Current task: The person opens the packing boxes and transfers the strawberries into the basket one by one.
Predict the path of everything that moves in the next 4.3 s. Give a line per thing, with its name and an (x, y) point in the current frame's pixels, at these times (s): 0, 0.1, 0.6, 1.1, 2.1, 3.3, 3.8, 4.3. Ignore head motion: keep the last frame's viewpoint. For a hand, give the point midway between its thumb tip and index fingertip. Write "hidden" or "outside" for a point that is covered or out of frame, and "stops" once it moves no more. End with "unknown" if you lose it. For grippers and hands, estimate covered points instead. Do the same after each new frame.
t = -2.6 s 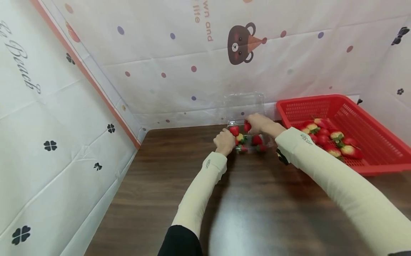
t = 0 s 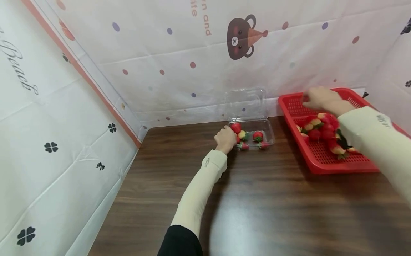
red strawberry: (258, 137) (258, 137) (254, 136) (258, 119) (283, 78) hidden hidden hidden
right hand: (308, 104) (290, 104) (256, 140) (260, 124) (284, 79) unknown

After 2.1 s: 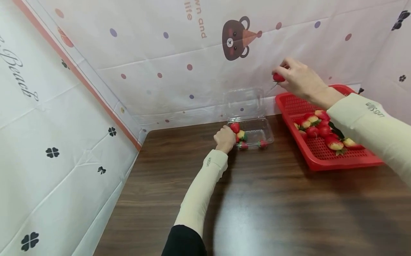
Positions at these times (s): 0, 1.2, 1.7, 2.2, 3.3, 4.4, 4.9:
yellow and red strawberry: (241, 134) (241, 134) (241, 134) (241, 134) hidden hidden (256, 106)

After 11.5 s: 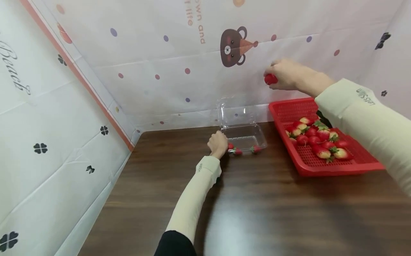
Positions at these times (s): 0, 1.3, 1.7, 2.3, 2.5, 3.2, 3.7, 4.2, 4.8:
red strawberry: (231, 146) (231, 146) (231, 146) (231, 146) (231, 146) (234, 142) (242, 133) (256, 108) (280, 91)

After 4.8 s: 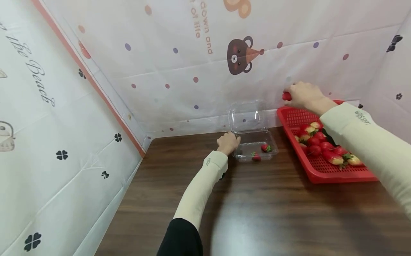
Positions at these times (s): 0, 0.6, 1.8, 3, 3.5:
red strawberry: (287, 96) (312, 90) hidden hidden hidden
right hand: (290, 98) (319, 95) unknown

